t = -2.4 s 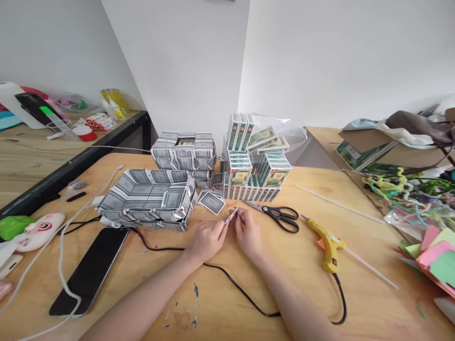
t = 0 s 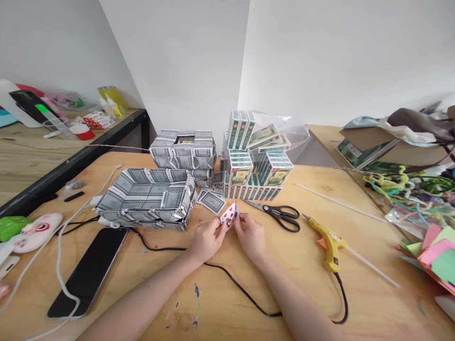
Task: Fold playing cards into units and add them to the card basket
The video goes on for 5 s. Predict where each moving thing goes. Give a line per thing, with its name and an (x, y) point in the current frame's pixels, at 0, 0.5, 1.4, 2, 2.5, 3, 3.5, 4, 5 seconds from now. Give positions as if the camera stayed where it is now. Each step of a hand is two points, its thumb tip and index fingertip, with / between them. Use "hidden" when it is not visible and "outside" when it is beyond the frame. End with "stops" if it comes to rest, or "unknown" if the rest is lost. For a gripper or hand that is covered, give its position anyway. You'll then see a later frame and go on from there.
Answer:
playing cards with seven of hearts on top: (229, 216) (227, 214) (228, 219) (220, 227) (215, 226) (226, 215) (227, 218) (227, 219) (226, 222)
left hand: (223, 225)/(221, 232) (222, 219)/(219, 227) (226, 221)/(223, 228) (230, 223)/(233, 221) (226, 220)/(227, 222) (218, 212)/(224, 208) (220, 215)/(221, 202) (220, 216)/(220, 204) (219, 215)/(219, 211)
right hand: (237, 219)/(234, 220) (242, 211)/(235, 219) (235, 214)/(235, 231) (224, 224)/(224, 240) (221, 230)/(221, 244) (232, 218)/(228, 218) (235, 216)/(235, 208) (235, 215)/(236, 211) (236, 216)/(237, 214)

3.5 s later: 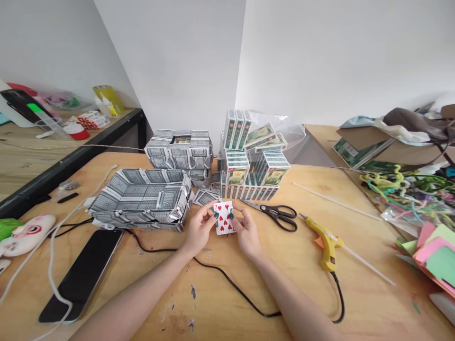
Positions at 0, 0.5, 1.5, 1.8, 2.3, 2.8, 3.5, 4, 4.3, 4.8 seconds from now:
playing cards with seven of hearts on top: (224, 218) (224, 219) (223, 222) (224, 223) (223, 226) (221, 230) stops
left hand: (217, 216)/(218, 202) (217, 216)/(217, 204) (216, 215)/(216, 211) (218, 216)/(219, 210) (217, 218)/(220, 214) (213, 219)/(219, 219) (216, 218)/(220, 222) (217, 221)/(223, 219) (221, 216)/(223, 215) (223, 216)/(221, 225)
right hand: (232, 216)/(232, 208) (232, 215)/(233, 211) (233, 216)/(234, 214) (233, 217)/(233, 212) (232, 217)/(232, 214) (229, 220)/(230, 220) (231, 215)/(230, 227) (228, 216)/(226, 228) (227, 217)/(223, 222) (226, 219)/(226, 224)

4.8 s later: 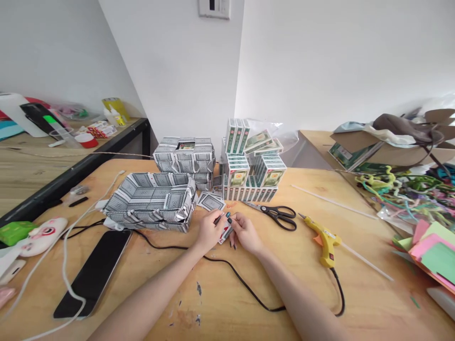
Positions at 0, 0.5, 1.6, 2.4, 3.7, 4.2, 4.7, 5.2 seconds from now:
playing cards with seven of hearts on top: (225, 230) (222, 226) (222, 224) (232, 216) (233, 216) (234, 216) stops
left hand: (226, 216)/(224, 224) (224, 213)/(220, 223) (223, 211)/(224, 220) (228, 221)/(233, 214) stops
right hand: (229, 218)/(229, 224) (229, 217)/(231, 223) (229, 218)/(227, 219) (239, 220)/(234, 216) (240, 220)/(235, 215) (239, 219)/(236, 210) stops

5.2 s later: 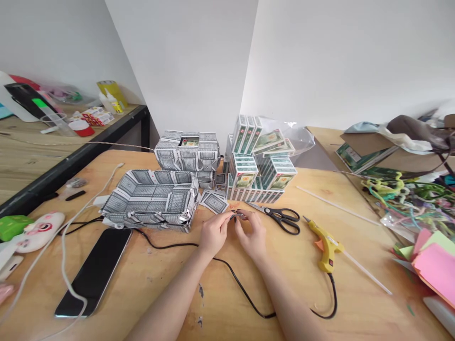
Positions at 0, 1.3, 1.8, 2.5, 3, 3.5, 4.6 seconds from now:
playing cards with seven of hearts on top: (239, 215) (237, 217) (239, 218) (238, 219) (236, 217) (235, 218) (230, 219)
left hand: (227, 218)/(234, 214) (233, 220)/(235, 214) (233, 223)/(238, 214) (230, 223)/(236, 216) (231, 222)/(234, 211) (230, 219)/(234, 209) (225, 215)/(226, 205)
right hand: (240, 222)/(239, 213) (245, 218)/(243, 218) (249, 216)/(246, 216) (249, 218)/(244, 219) (248, 216)/(246, 217) (243, 215)/(243, 212) (238, 216)/(237, 218)

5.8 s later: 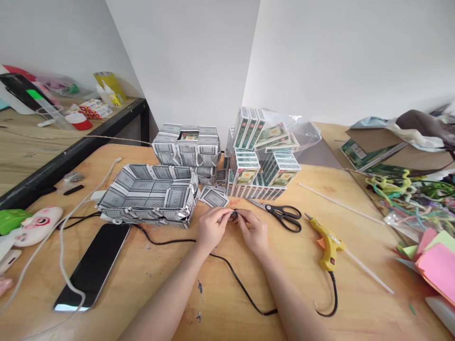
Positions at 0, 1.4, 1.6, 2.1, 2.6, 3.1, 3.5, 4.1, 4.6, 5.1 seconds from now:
playing cards with seven of hearts on top: (234, 216) (236, 217) (236, 217) (236, 218) (238, 217) (237, 218) (240, 207) (235, 213) stops
right hand: (241, 217)/(234, 213) (243, 216)/(239, 216) (242, 216)/(239, 217) (239, 217)/(242, 217) (243, 215)/(243, 214) (244, 214)/(243, 215) (250, 208)/(250, 212) (241, 216)/(237, 208) (243, 216)/(236, 213) (240, 218)/(236, 214)

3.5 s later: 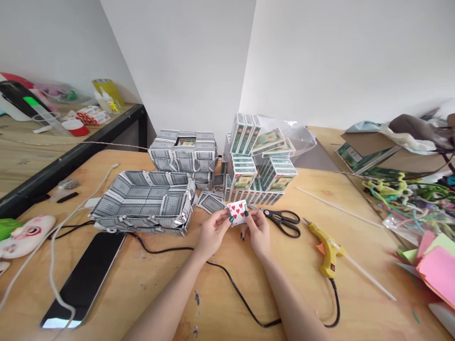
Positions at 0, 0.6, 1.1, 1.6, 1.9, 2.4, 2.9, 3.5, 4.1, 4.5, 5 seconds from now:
playing cards with seven of hearts on top: (238, 213) (233, 219) (233, 221) (232, 221) (233, 222) (234, 221) (235, 222) (235, 221) (237, 223) (235, 221) (233, 215)
left hand: (231, 220)/(232, 212) (228, 222)/(235, 219) (228, 222)/(232, 218) (225, 223)/(231, 217) (225, 223)/(231, 217) (227, 223)/(231, 216) (224, 224)/(230, 216) (228, 222)/(231, 209) (230, 221)/(235, 213) (229, 219)/(231, 217) (227, 217)/(224, 220)
right hand: (248, 214)/(248, 218) (239, 222)/(234, 214) (241, 222)/(234, 219) (238, 224)/(233, 220) (240, 224)/(235, 219) (241, 223)/(235, 218) (243, 226)/(236, 219) (242, 219)/(239, 219) (242, 217)/(240, 216) (240, 218)/(243, 214) (240, 219)/(238, 218)

